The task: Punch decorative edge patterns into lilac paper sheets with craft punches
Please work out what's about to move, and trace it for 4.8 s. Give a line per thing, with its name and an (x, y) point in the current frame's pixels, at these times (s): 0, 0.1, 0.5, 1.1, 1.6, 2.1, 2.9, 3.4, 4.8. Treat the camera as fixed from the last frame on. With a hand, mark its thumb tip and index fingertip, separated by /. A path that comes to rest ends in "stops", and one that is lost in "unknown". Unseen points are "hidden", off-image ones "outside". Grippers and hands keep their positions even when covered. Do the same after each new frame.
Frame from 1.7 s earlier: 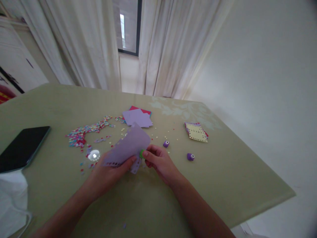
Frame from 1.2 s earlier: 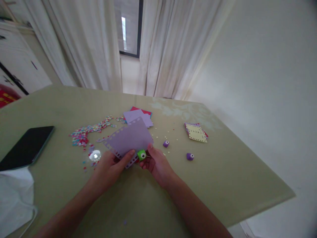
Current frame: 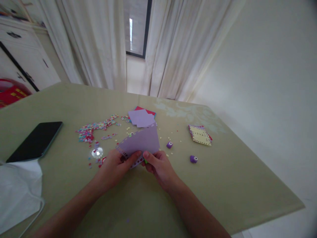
lilac paper sheet with punched edges: (141, 142) (141, 142) (141, 142) (132, 136) (131, 136) (130, 134) (130, 132) (129, 132) (136, 138)
green craft punch: (145, 160) (145, 161) (146, 161) (156, 156) (153, 157) stops
purple craft punch: (193, 159) (193, 159) (193, 159) (193, 159) (193, 159) (182, 157) (163, 153) (151, 153) (150, 152)
right hand: (144, 152)/(143, 163) (144, 152)/(144, 163) (144, 151)/(144, 164) (154, 150)/(148, 158) (146, 161)/(150, 155) (179, 149)/(184, 145) (160, 144)/(160, 150) (148, 156)/(145, 153) (153, 148)/(149, 154)

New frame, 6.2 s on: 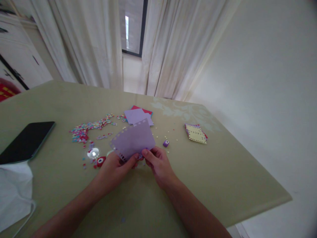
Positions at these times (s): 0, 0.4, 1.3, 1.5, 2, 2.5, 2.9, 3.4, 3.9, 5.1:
lilac paper sheet with punched edges: (134, 139) (131, 137) (128, 135) (127, 133) (128, 131) (136, 138) (157, 125) (174, 123) (158, 126) (161, 130)
green craft punch: (148, 157) (148, 157) (148, 157) (148, 157) (148, 157) (148, 157) (148, 157) (148, 157) (148, 157) (132, 149)
purple craft punch: (145, 153) (147, 151) (144, 152) (145, 152) (156, 147) (155, 150) (154, 154) (154, 154) (154, 154) hidden
purple craft punch: (166, 143) (166, 143) (166, 143) (166, 143) (166, 143) (166, 143) (166, 143) (166, 143) (151, 148) (135, 142)
left hand: (139, 155)/(136, 162) (137, 154)/(135, 159) (136, 152)/(134, 160) (134, 150)/(132, 159) (135, 148)/(130, 153) (138, 150)/(134, 156) (121, 136)/(121, 133) (130, 161)/(128, 143) (140, 161)/(140, 143) (143, 145)/(141, 130)
right hand: (142, 150)/(142, 156) (146, 150)/(145, 154) (142, 156)/(142, 155) (142, 155)/(142, 151) (154, 152)/(152, 145) (155, 147)/(149, 147) (163, 137)/(163, 141) (176, 133)/(175, 136) (162, 135)/(162, 136) (164, 140)/(164, 142)

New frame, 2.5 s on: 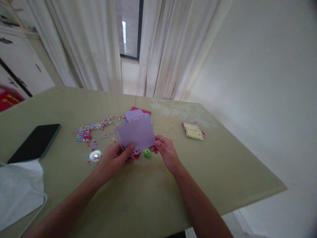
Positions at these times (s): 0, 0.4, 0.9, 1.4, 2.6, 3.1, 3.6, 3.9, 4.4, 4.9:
lilac paper sheet with punched edges: (136, 135) (155, 122) (171, 121) (156, 125) (159, 128) (140, 130) (118, 125) (119, 125) (122, 128) (127, 130)
green craft punch: (147, 153) (147, 153) (147, 153) (147, 153) (133, 146) (134, 149) (134, 152) (143, 148) (139, 147) (141, 146)
purple craft punch: (164, 140) (164, 140) (164, 140) (150, 145) (135, 139) hidden hidden hidden hidden hidden
red craft punch: (137, 155) (137, 155) (137, 155) (138, 152) hidden hidden (123, 149) stops
purple craft punch: (129, 158) (129, 158) (128, 158) hidden hidden hidden (115, 152) stops
left hand: (138, 146)/(134, 151) (122, 133)/(122, 132) (131, 157)/(129, 141) (140, 157)/(140, 141) (142, 141)/(140, 128) (139, 139)/(134, 126) (117, 130)/(114, 131) (121, 133)/(114, 130) (127, 137)/(124, 139) (131, 140)/(126, 141)
right hand: (153, 141)/(148, 143) (161, 133)/(161, 138) (174, 130)/(173, 133) (160, 133)/(160, 134) (162, 137)/(162, 139) (148, 142)/(148, 145) (134, 159)/(132, 149) (140, 155)/(138, 144) (137, 151)/(139, 146) (137, 150)/(139, 147)

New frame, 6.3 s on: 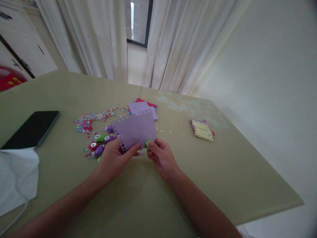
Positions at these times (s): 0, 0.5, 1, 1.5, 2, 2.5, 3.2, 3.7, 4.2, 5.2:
lilac paper sheet with punched edges: (136, 130) (137, 130) (133, 128) (126, 123) (114, 115) (126, 118) (125, 118) (128, 121) (126, 120) (129, 123)
green craft punch: (149, 144) (148, 144) (149, 143) (162, 136) stops
red craft punch: (126, 145) (126, 145) (126, 145) (126, 145) (126, 145) (141, 149) (146, 141) stops
left hand: (141, 144)/(138, 145) (143, 145)/(139, 146) (141, 143)/(139, 143) (136, 138)/(133, 140) (125, 129)/(123, 136) (128, 133)/(125, 137) (128, 132)/(129, 133) (132, 134)/(132, 136) (133, 134)/(132, 136) (138, 138)/(136, 139)
right hand: (148, 141)/(147, 145) (147, 141)/(148, 146) (145, 143)/(147, 144) (155, 135)/(154, 135) (137, 148)/(136, 136) (136, 152)/(138, 143) (144, 145)/(144, 138) (144, 146)/(147, 138) (144, 146)/(149, 136) (145, 144)/(147, 137)

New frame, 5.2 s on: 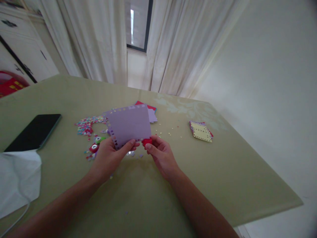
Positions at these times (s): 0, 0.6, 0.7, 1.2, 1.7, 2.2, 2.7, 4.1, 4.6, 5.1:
lilac paper sheet with punched edges: (129, 125) (128, 127) (128, 128) (132, 131) (133, 132) (131, 131) (125, 127) hidden hidden (105, 112)
purple craft punch: (136, 132) (136, 132) (136, 132) (136, 132) (136, 132) (136, 132) (136, 132) (136, 132) (134, 132) (143, 139)
red craft punch: (147, 142) (146, 140) (146, 140) (148, 143) (148, 144) (146, 144) (160, 138) (156, 141) hidden hidden
left hand: (138, 140)/(136, 141) (140, 142)/(137, 143) (140, 143)/(138, 143) (140, 144)/(139, 145) (140, 146)/(139, 148) (139, 145)/(137, 148) (136, 141)/(133, 145) unknown
right hand: (145, 145)/(147, 138) (147, 143)/(149, 138) (148, 143)/(149, 138) (146, 143)/(147, 144) (146, 143)/(147, 146) (146, 143)/(146, 147) (153, 136)/(157, 136) (120, 161)/(122, 138) (127, 152)/(132, 132) (142, 143)/(139, 137)

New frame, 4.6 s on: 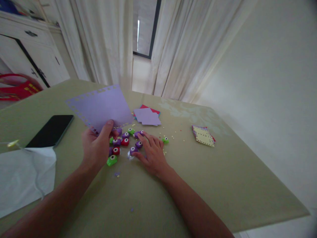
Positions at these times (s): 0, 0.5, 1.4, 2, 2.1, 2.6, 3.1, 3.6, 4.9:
lilac paper sheet with punched edges: hidden (116, 114) (126, 123) (131, 128) (131, 128) (134, 134) (138, 134) (141, 135) (132, 129)
purple craft punch: (140, 134) (148, 140) (154, 144) (157, 143) (156, 144) (157, 140) (155, 143) (156, 144) (154, 149)
right hand: (133, 153)/(138, 134) (147, 145)/(144, 140) (148, 150)/(151, 141) (149, 149)/(154, 140) (148, 150)/(153, 140) (154, 144)/(156, 141) (152, 144)/(153, 145) (153, 143)/(154, 146) (146, 155)/(149, 150)

